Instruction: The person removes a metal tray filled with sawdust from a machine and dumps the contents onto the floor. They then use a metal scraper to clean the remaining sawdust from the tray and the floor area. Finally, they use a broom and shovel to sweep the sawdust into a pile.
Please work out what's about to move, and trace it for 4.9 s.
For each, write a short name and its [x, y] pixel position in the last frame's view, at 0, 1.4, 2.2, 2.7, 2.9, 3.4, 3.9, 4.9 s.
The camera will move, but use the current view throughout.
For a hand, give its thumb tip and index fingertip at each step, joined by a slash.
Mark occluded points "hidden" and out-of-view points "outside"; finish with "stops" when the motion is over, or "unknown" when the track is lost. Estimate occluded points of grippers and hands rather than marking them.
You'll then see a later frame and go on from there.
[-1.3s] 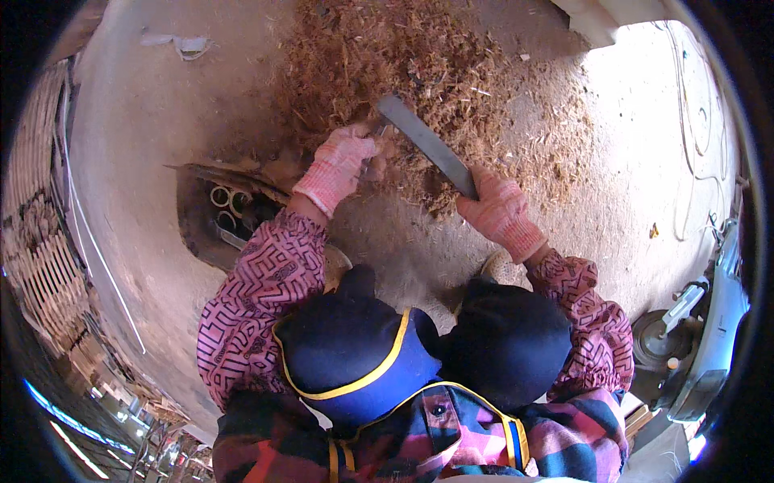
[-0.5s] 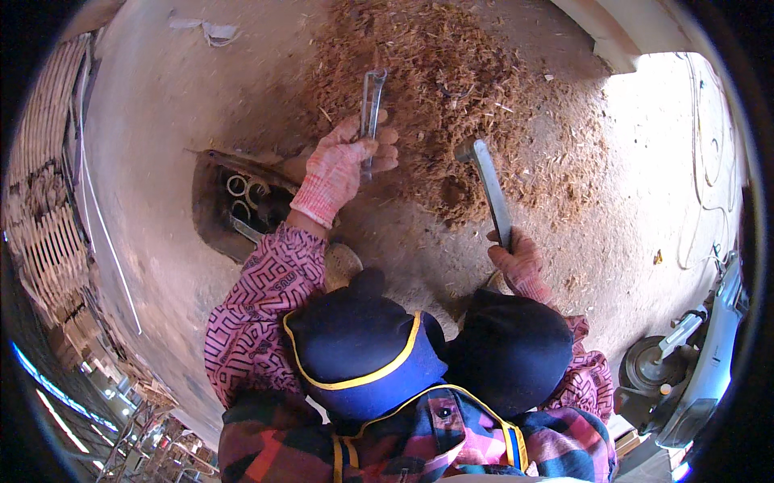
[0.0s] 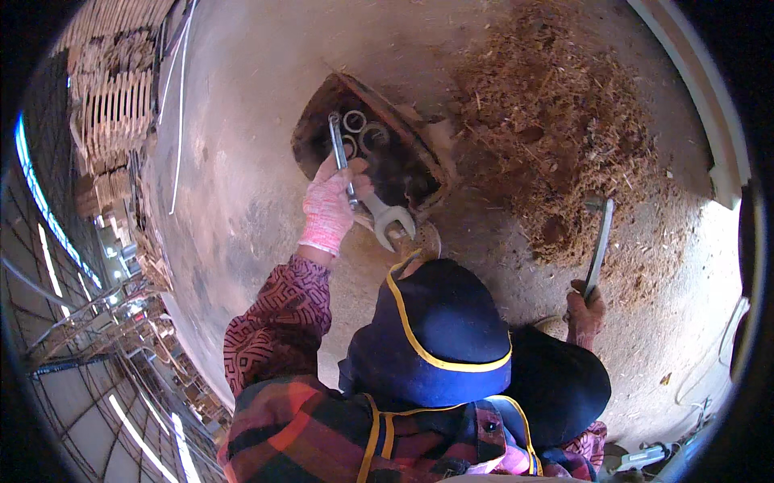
long L-shaped socket wrench: [600, 249] [604, 257] [593, 219] [593, 250] [590, 254] [593, 249] [588, 271] [592, 256]
left hand: [355, 168]/[354, 146] [367, 158]/[359, 134] [523, 174]/[528, 166] [515, 154]/[516, 148] [533, 164]/[535, 151] [432, 175]/[443, 149] [536, 191]/[544, 183] [420, 169]/[426, 150]
right hand: [573, 296]/[577, 284] [575, 302]/[576, 292] [575, 271]/[577, 262] [570, 297]/[569, 287] [567, 300]/[566, 290] [565, 293]/[564, 284] [565, 314]/[564, 306] [567, 301]/[566, 291]

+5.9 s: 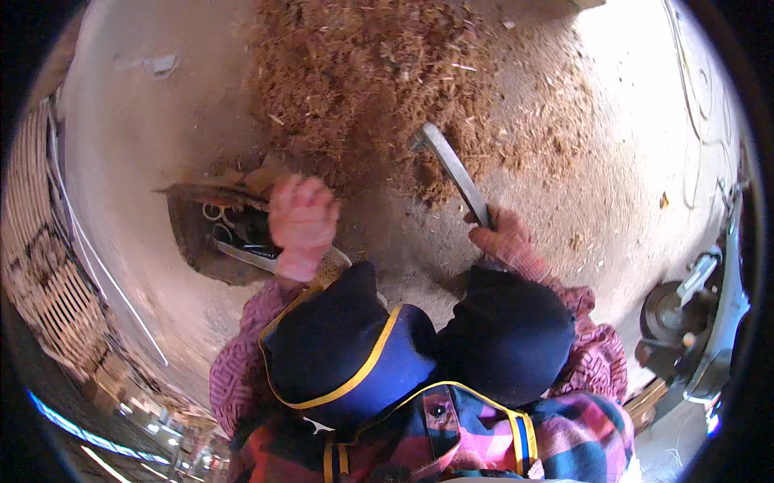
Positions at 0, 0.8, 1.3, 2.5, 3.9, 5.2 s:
long L-shaped socket wrench: [460, 174] [493, 157] [520, 179] [463, 138] [467, 132] [497, 199]
large dark metal socket: hidden hidden [444, 109] [284, 148] [215, 219] [215, 219]
left hand: [328, 206]/[314, 187] [372, 138]/[371, 115] [440, 127]/[440, 74] [305, 163]/[263, 124] [306, 159]/[293, 137] [426, 173]/[437, 135]
right hand: [476, 237]/[474, 222] [495, 217]/[496, 205] [510, 236]/[506, 225] [476, 197]/[474, 190] [494, 180]/[484, 181] [503, 256]/[499, 246]

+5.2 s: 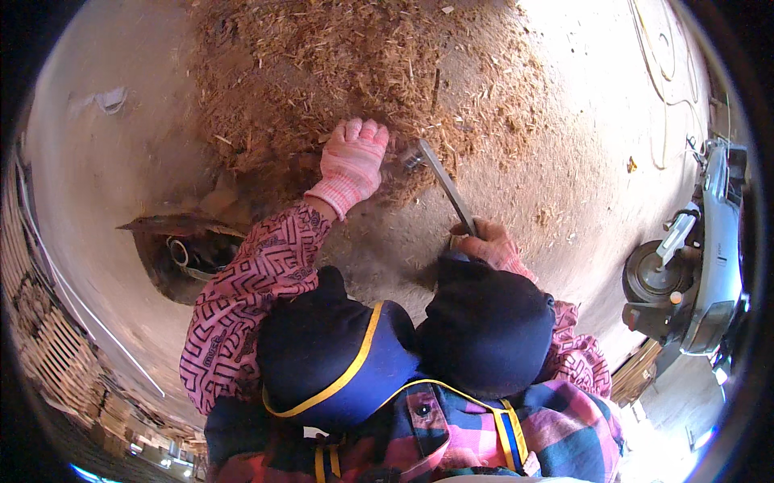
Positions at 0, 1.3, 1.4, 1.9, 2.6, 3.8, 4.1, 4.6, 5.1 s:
long L-shaped socket wrench: [447, 186] [459, 172] [458, 171] [443, 159] [294, 45] [396, 153] [382, 137] [287, 68] [332, 117]
dark ring-shaped metal socket: hidden [307, 94] [308, 94] [190, 170] hidden hidden hidden [197, 235] [197, 235]
small silver wrench: hidden hidden hidden hidden hidden [217, 34] [192, 126] [191, 281] [198, 273]
left hand: [372, 172]/[377, 132] [320, 115]/[293, 78] [321, 115]/[293, 77] [208, 181]/[147, 157] [185, 229]/[169, 195] [223, 45]/[209, 47] [169, 74]/[155, 70] [192, 276]/[197, 279] [212, 264]/[208, 271]
right hand: [461, 243]/[457, 233] [467, 238]/[458, 223] [467, 237]/[459, 222] [461, 224]/[453, 210] [323, 89]/[328, 86] [429, 213]/[416, 203] [412, 190]/[405, 180] [320, 85]/[324, 88] [367, 158]/[377, 162]

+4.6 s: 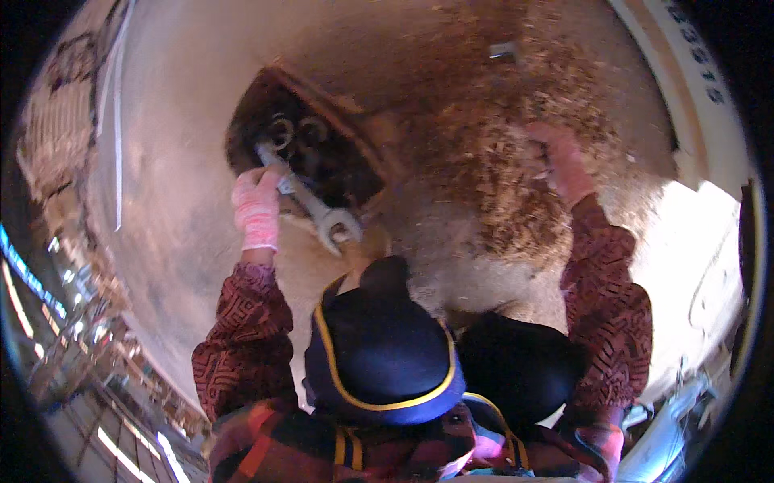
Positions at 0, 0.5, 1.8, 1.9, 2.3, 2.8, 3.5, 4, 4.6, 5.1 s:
long L-shaped socket wrench: [526, 97] [530, 163] [522, 276] [553, 253] [555, 291] [621, 201] [513, 303] [583, 128] [549, 187] [578, 222]
pile of brown sawdust: [526, 139] [511, 128] [526, 148] [532, 148] [542, 151] [540, 144] [520, 156] [538, 135] [530, 129] [543, 138]
left hand: [281, 163]/[277, 168] [300, 166]/[286, 169] [281, 168]/[271, 155] [289, 156]/[275, 137] [326, 154]/[315, 131] [381, 152]/[376, 125] [418, 151]/[419, 131] [406, 155]/[409, 130] [397, 136]/[401, 112] [478, 98]/[481, 94]
right hand: [539, 134]/[533, 135] [530, 214]/[527, 219] [504, 322]/[504, 317] [532, 294]/[529, 293] [541, 334]/[532, 326] [600, 217]/[588, 211] [514, 341]/[508, 328] [568, 165]/[566, 174] [546, 227]/[536, 216] [567, 265]/[569, 253]

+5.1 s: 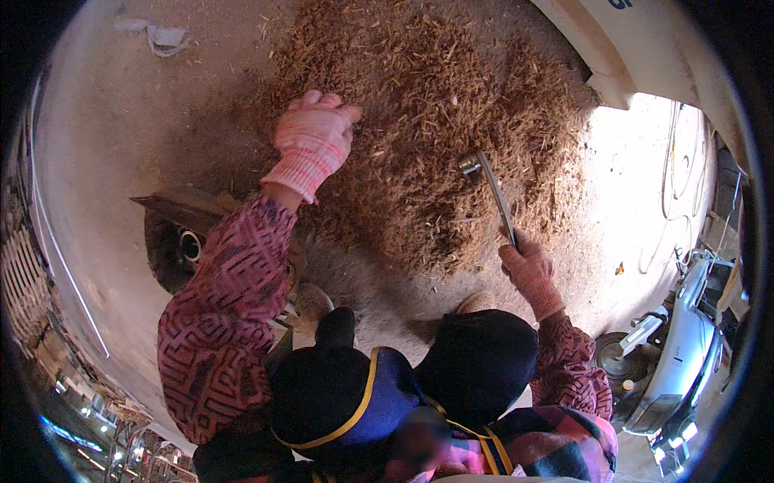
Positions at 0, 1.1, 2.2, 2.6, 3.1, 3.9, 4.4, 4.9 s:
long L-shaped socket wrench: [499, 200] [487, 190] [485, 186] [487, 187] [485, 189] [486, 168] [486, 168] [502, 184]
left hand: [340, 132]/[343, 124] [345, 151]/[336, 127] [294, 139]/[283, 126] [315, 138]/[314, 129] [231, 243]/[221, 222] [339, 2]/outside outside [198, 251]/[178, 236]
right hand: [503, 250]/[502, 235] [492, 240]/[492, 239] [491, 233]/[490, 236] [491, 237]/[491, 236] [495, 238]/[497, 231] [508, 217]/[508, 184] [509, 211]/[509, 176] [516, 229]/[515, 199]

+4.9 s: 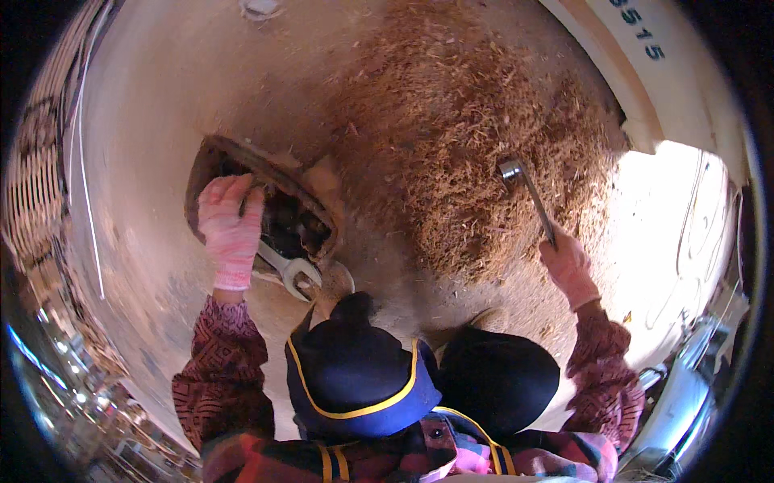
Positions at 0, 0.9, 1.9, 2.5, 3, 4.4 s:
long L-shaped socket wrench: [538, 204] [545, 254] [508, 164] [581, 178] [595, 232] [507, 271]
pile of brown sawdust: [472, 145] [480, 155] [483, 156] [478, 154] [493, 155] [508, 164]
left hand: [254, 192]/[240, 171] [307, 216]/[286, 184] [325, 208]/[309, 176] [343, 209]/[332, 176] [354, 207]/[346, 176] [528, 173]/[521, 161]
right hand: [545, 246]/[547, 220] [545, 297]/[550, 270] [510, 195]/[511, 195] [552, 209]/[552, 205] [574, 238]/[567, 239] [498, 313]/[501, 297]

